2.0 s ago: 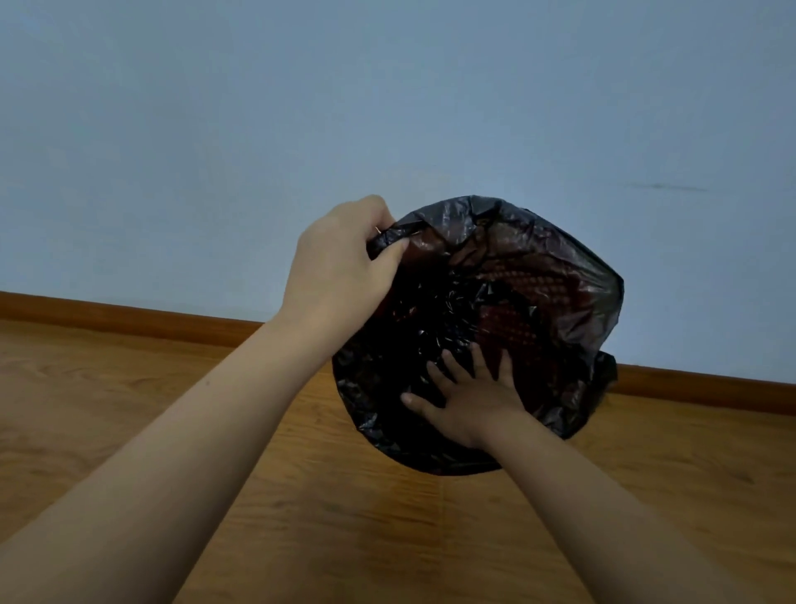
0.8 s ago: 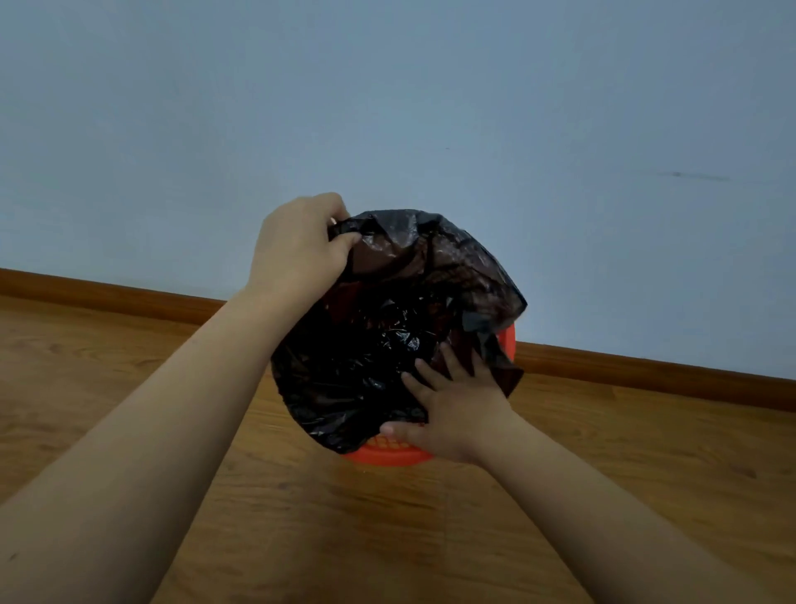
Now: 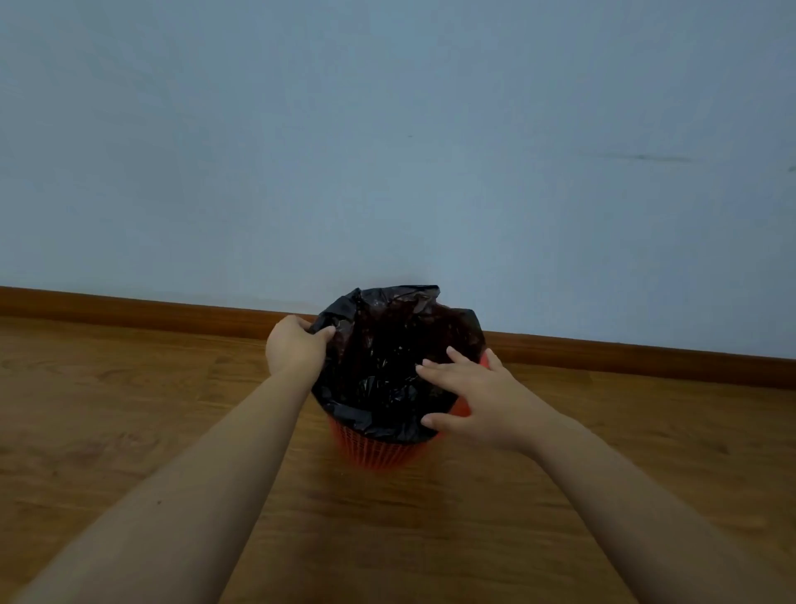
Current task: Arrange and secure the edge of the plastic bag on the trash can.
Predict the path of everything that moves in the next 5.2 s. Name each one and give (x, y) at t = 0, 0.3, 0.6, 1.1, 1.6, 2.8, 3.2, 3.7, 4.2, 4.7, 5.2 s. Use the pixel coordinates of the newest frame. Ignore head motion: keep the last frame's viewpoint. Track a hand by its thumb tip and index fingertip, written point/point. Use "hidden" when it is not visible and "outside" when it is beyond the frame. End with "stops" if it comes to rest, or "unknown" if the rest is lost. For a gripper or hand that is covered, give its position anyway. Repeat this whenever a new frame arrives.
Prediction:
black plastic trash bag: (393, 361) (390, 357) (384, 331) (376, 333) (376, 332) (376, 337) (374, 334) (375, 334) (372, 333) (378, 334) (396, 338)
red mesh trash can: (393, 386) (395, 375) (382, 360) (375, 358) (377, 357) (377, 362) (377, 359) (379, 359) (377, 358) (383, 356) (395, 362)
left hand: (330, 322)/(312, 329) (341, 321)/(317, 313) (382, 365)/(377, 347) (336, 387)/(341, 388) (343, 416)/(348, 416) (349, 409)/(362, 393) (365, 401)/(375, 393) (385, 409)/(385, 384) (380, 408)/(381, 396) (418, 408)/(407, 396) (377, 406)/(391, 401)
right hand: (418, 415)/(410, 358) (430, 428)/(419, 378) (392, 408)/(388, 366) (381, 403)/(382, 358) (378, 397)/(375, 382) (395, 407)/(394, 395) (389, 403)/(390, 394) (392, 399)/(399, 394) (424, 399)/(422, 392) (431, 409)/(426, 405) (415, 414)/(420, 400)

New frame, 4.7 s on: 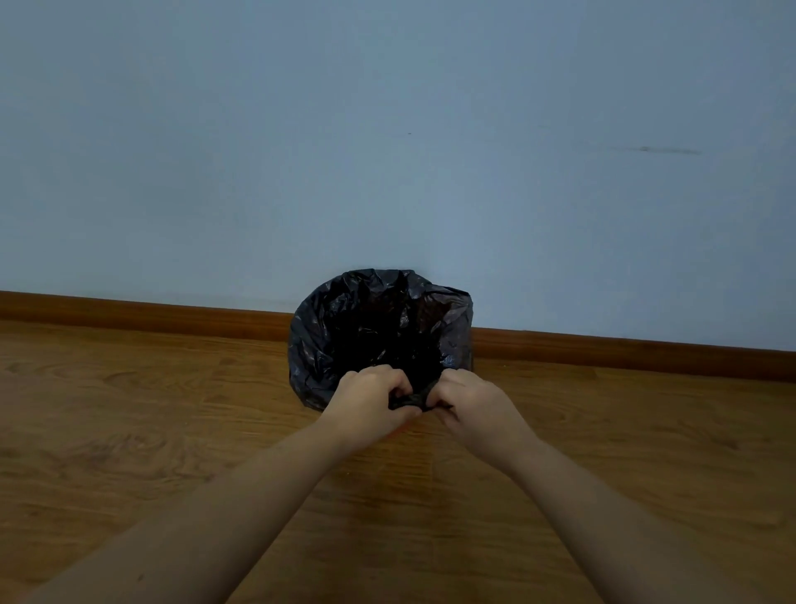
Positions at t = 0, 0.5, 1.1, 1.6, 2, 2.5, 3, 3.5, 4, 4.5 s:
black plastic trash bag: (382, 334) (399, 338) (398, 336) (393, 336) (391, 337) (389, 336) (395, 334) (392, 343) stops
left hand: (423, 408)/(412, 396) (382, 406)/(395, 401) (408, 408)/(406, 395) (380, 402)/(393, 392) (368, 401)/(381, 394) (365, 402)/(378, 399) (396, 405)/(401, 388) (384, 407)/(394, 401) (400, 413)/(401, 390) (383, 410)/(397, 400)
right hand: (436, 408)/(431, 405) (420, 414)/(425, 400) (421, 410)/(427, 406) (438, 402)/(428, 396) (444, 408)/(434, 404) (412, 403)/(407, 378) (405, 400)/(414, 393) (422, 409)/(420, 393) (404, 407)/(410, 400) (424, 420)/(431, 404)

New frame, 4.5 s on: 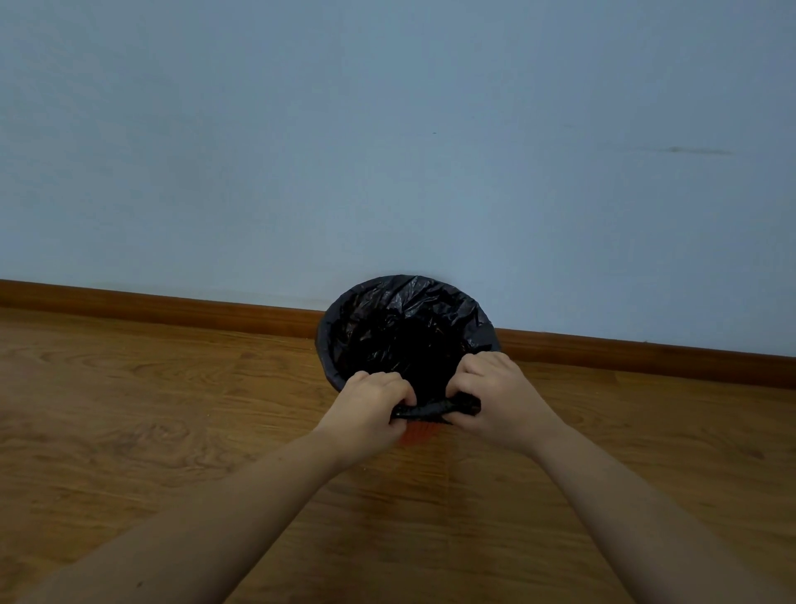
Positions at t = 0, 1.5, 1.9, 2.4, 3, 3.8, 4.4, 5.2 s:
left hand: (403, 408)/(417, 399) (375, 389)/(393, 383) (415, 407)/(417, 391) (420, 405)/(420, 392) (412, 401)/(421, 391) (408, 401)/(417, 394) (393, 396)/(406, 391) (412, 405)/(414, 398)
right hand: (444, 419)/(451, 403) (443, 430)/(452, 409) (429, 409)/(426, 391) (425, 409)/(422, 388) (425, 414)/(423, 389) (426, 410)/(436, 389) (445, 412)/(455, 394) (435, 415)/(440, 401)

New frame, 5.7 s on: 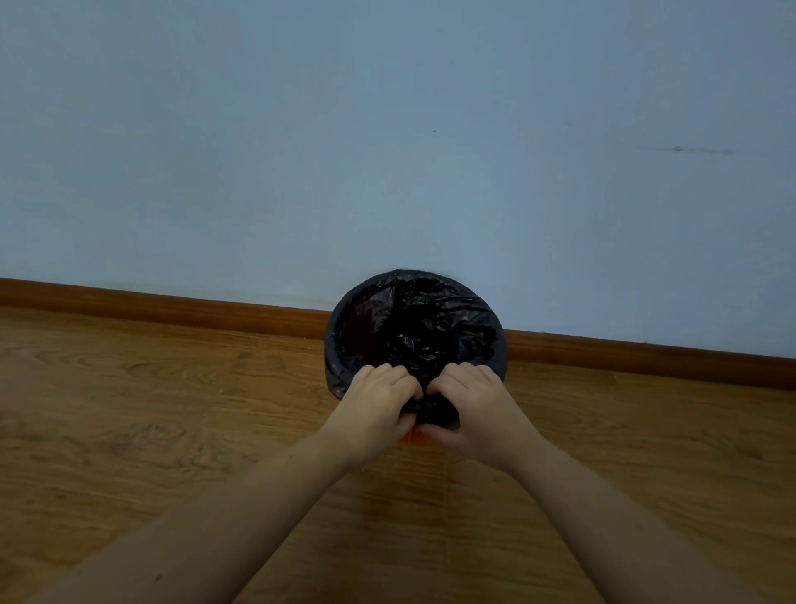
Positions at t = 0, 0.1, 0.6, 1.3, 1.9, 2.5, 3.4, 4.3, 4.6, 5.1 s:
left hand: (416, 401)/(422, 392) (414, 399)/(420, 390) (421, 410)/(421, 394) (424, 411)/(422, 392) (391, 398)/(406, 390) (409, 399)/(416, 392) (404, 404)/(412, 392) (401, 400)/(413, 387) (388, 400)/(404, 387) (408, 400)/(416, 390)
right hand: (423, 425)/(431, 400) (425, 434)/(430, 400) (432, 410)/(439, 402) (430, 421)/(439, 405) (441, 417)/(448, 397) (430, 420)/(441, 393) (425, 420)/(440, 402) (436, 413)/(445, 389) (443, 405)/(446, 390) (431, 414)/(440, 392)

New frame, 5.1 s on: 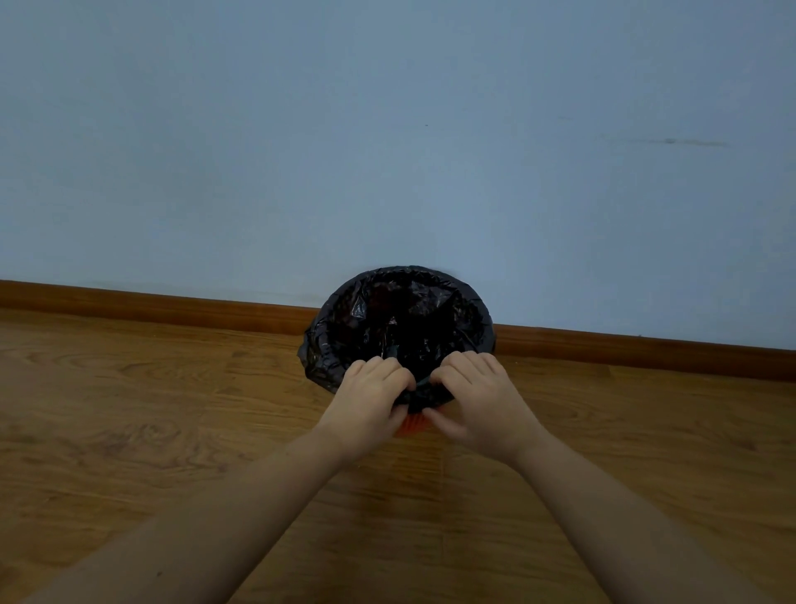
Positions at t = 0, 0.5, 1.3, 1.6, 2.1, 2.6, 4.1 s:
black plastic trash bag: (400, 335) (408, 335) (409, 332) (408, 333) (405, 333) (421, 333) (416, 332)
left hand: (404, 396)/(411, 386) (384, 394)/(399, 384) (387, 392)/(402, 383) (408, 405)/(411, 380) (398, 395)/(408, 381) (401, 402)/(408, 373) (409, 401)/(414, 385)
right hand: (426, 410)/(435, 388) (435, 406)/(443, 392) (444, 400)/(450, 390) (436, 402)/(444, 394) (447, 402)/(453, 374) (428, 409)/(440, 395) (444, 403)/(452, 391)

